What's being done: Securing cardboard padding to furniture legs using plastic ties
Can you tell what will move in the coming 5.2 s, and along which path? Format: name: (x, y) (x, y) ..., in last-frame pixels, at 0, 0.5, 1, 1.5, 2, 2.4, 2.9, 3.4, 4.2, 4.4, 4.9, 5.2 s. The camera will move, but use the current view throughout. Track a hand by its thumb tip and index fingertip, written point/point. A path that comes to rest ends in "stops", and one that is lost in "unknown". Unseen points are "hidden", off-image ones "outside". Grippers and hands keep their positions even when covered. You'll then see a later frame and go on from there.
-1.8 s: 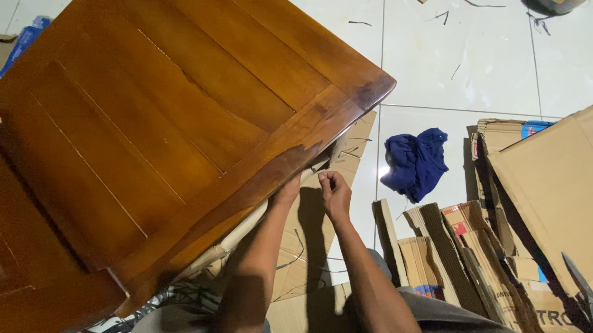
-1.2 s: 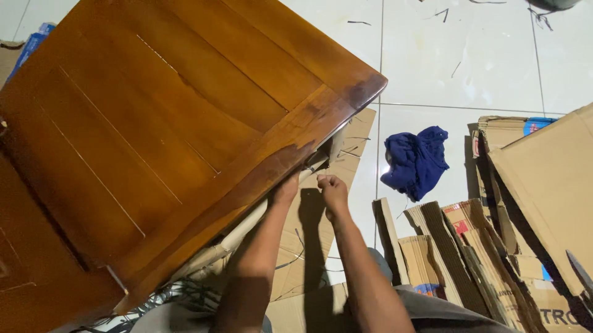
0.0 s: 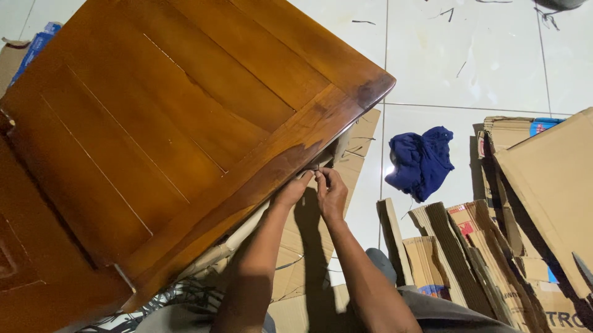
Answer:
left hand: (305, 167)/(308, 161) (310, 171)/(304, 180) (303, 173)/(307, 166) (304, 169)/(309, 162) (319, 170)/(311, 156) (309, 169)/(312, 163) (313, 169)/(308, 168) (312, 166)/(308, 164) (301, 168)/(303, 161) (300, 175)/(301, 174) (280, 216)/(290, 212) (272, 249)/(278, 240)
right hand: (317, 173)/(316, 172) (321, 171)/(324, 172) (316, 173)/(315, 170) (319, 174)/(317, 172) (318, 174)/(315, 172) (316, 173)/(314, 172) (318, 176)/(317, 175) (319, 179)/(318, 180) (319, 192)/(318, 195) (313, 204)/(313, 205) (293, 251)/(295, 245) (298, 257)/(297, 249)

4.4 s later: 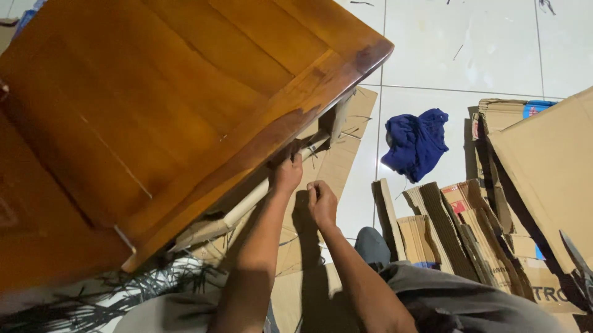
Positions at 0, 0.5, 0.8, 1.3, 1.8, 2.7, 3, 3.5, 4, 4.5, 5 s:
black plastic tie: hidden hidden (280, 240) (290, 234) (294, 218) (306, 217) (305, 214) (308, 214) (301, 210) (283, 215) (289, 205)
left hand: (297, 162)/(298, 161) (278, 199)/(287, 195) (269, 233)/(275, 224) (285, 241)/(288, 239) (301, 226)/(302, 222) (305, 232)/(304, 228) (307, 228)/(306, 223) (308, 231)/(309, 226) (302, 214)/(301, 207) (285, 205)/(284, 203) (281, 203)/(282, 202)
right hand: (310, 188)/(310, 189) (290, 234)/(293, 228) (295, 242)/(294, 234) (296, 227)/(298, 225) (297, 213)/(297, 213) (309, 196)/(308, 198) (307, 195)/(308, 195) (312, 192)/(313, 192) (297, 201)/(300, 203) (290, 232)/(292, 233) (300, 208)/(303, 211)

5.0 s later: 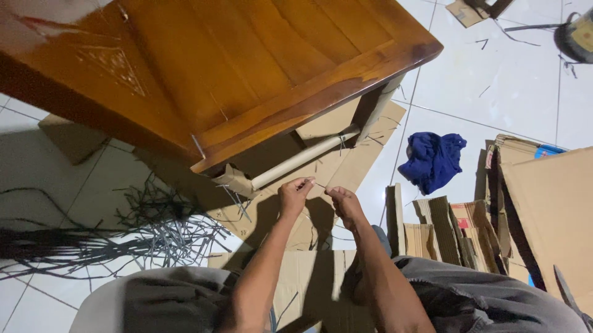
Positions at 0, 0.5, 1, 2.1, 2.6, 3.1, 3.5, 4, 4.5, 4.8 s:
black plastic tie: (320, 185) (325, 174) (322, 163) (314, 166) (314, 164) (315, 165) (319, 166) (321, 169) (319, 165) (317, 165)
left hand: (312, 183)/(313, 182) (317, 167)/(315, 169) (311, 156)/(302, 166) (312, 160)/(309, 160) (311, 153)/(311, 157) (310, 158)/(311, 161) (320, 148)/(308, 162) (301, 163)/(314, 157) (302, 160)/(312, 154) (303, 168)/(310, 160)
right hand: (328, 191)/(330, 194) (333, 185)/(333, 188) (330, 171)/(328, 170) (317, 162)/(315, 150) (317, 160)/(315, 152) (318, 161)/(316, 153) (319, 164)/(318, 155) (322, 164)/(320, 159) (320, 171)/(318, 174) (322, 160)/(320, 166)

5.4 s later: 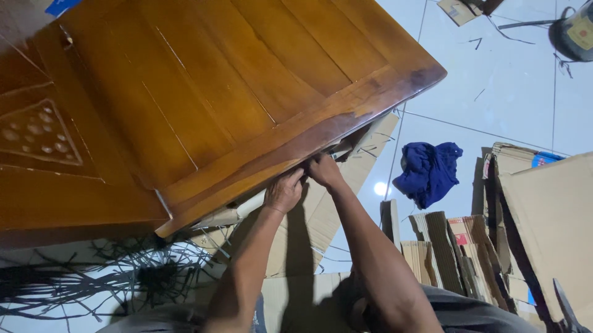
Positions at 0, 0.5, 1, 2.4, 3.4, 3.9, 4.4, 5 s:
left hand: (298, 183)/(304, 172) (301, 175)/(298, 174) (297, 190)/(296, 176) (306, 181)/(312, 173) (306, 174)/(309, 173) (307, 178)/(299, 185) (306, 179)/(305, 178) (292, 175)/(300, 169)
right hand: (311, 159)/(310, 162) (321, 178)/(319, 171) (305, 185)/(302, 175) (309, 181)/(309, 179) (314, 176)/(315, 174) (318, 177)/(317, 176) (316, 176)/(317, 176) (318, 180)/(317, 184)

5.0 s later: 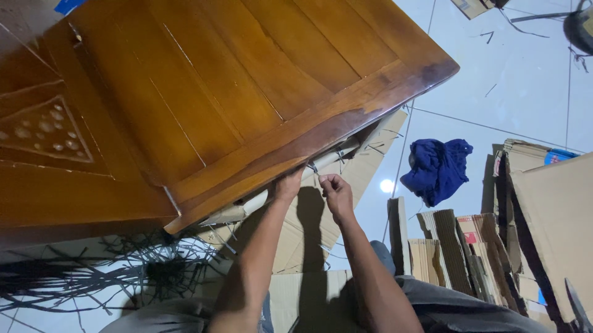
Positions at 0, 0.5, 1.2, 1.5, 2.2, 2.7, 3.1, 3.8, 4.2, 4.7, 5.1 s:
left hand: (296, 172)/(304, 166) (294, 171)/(299, 172) (300, 170)/(310, 165) (296, 176)/(308, 169) (314, 174)/(305, 173) (310, 168)/(301, 175) (313, 167)/(304, 174) (317, 165)/(305, 175) (313, 168)/(307, 168) (311, 165)/(306, 171) (310, 163)/(304, 171)
right hand: (321, 178)/(321, 182) (321, 179)/(320, 183) (321, 171)/(320, 168) (313, 169)/(313, 168) (318, 170)/(317, 170) (318, 169)/(319, 167) (316, 170)/(315, 167) (317, 169)/(316, 168) (315, 170)/(315, 169) (316, 170)/(315, 170) (319, 177)/(319, 178)

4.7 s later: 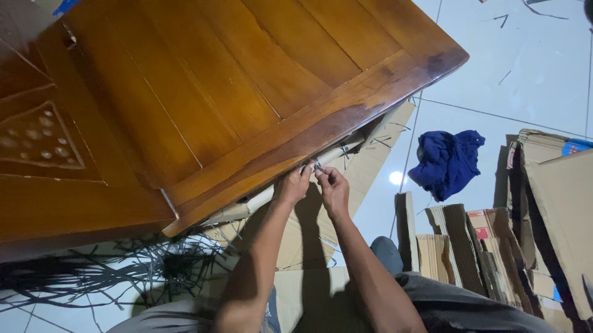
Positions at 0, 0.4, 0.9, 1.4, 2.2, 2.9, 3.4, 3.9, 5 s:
black plastic tie: hidden hidden hidden hidden hidden hidden (245, 228) (271, 233) (300, 216)
left hand: (312, 166)/(308, 172) (311, 165)/(306, 172) (311, 166)/(303, 173) (312, 164)/(304, 168) (295, 194)/(299, 177) (262, 241)/(257, 233) (252, 245)/(253, 235) (279, 235)/(280, 234) (288, 195)/(294, 185)
right hand: (317, 172)/(316, 172) (321, 178)/(321, 180) (322, 179)/(322, 183) (319, 182)/(318, 186) (308, 230)/(310, 229) (295, 246)/(295, 240) (301, 251)/(304, 245) (297, 239)/(298, 235) (331, 219)/(334, 224)

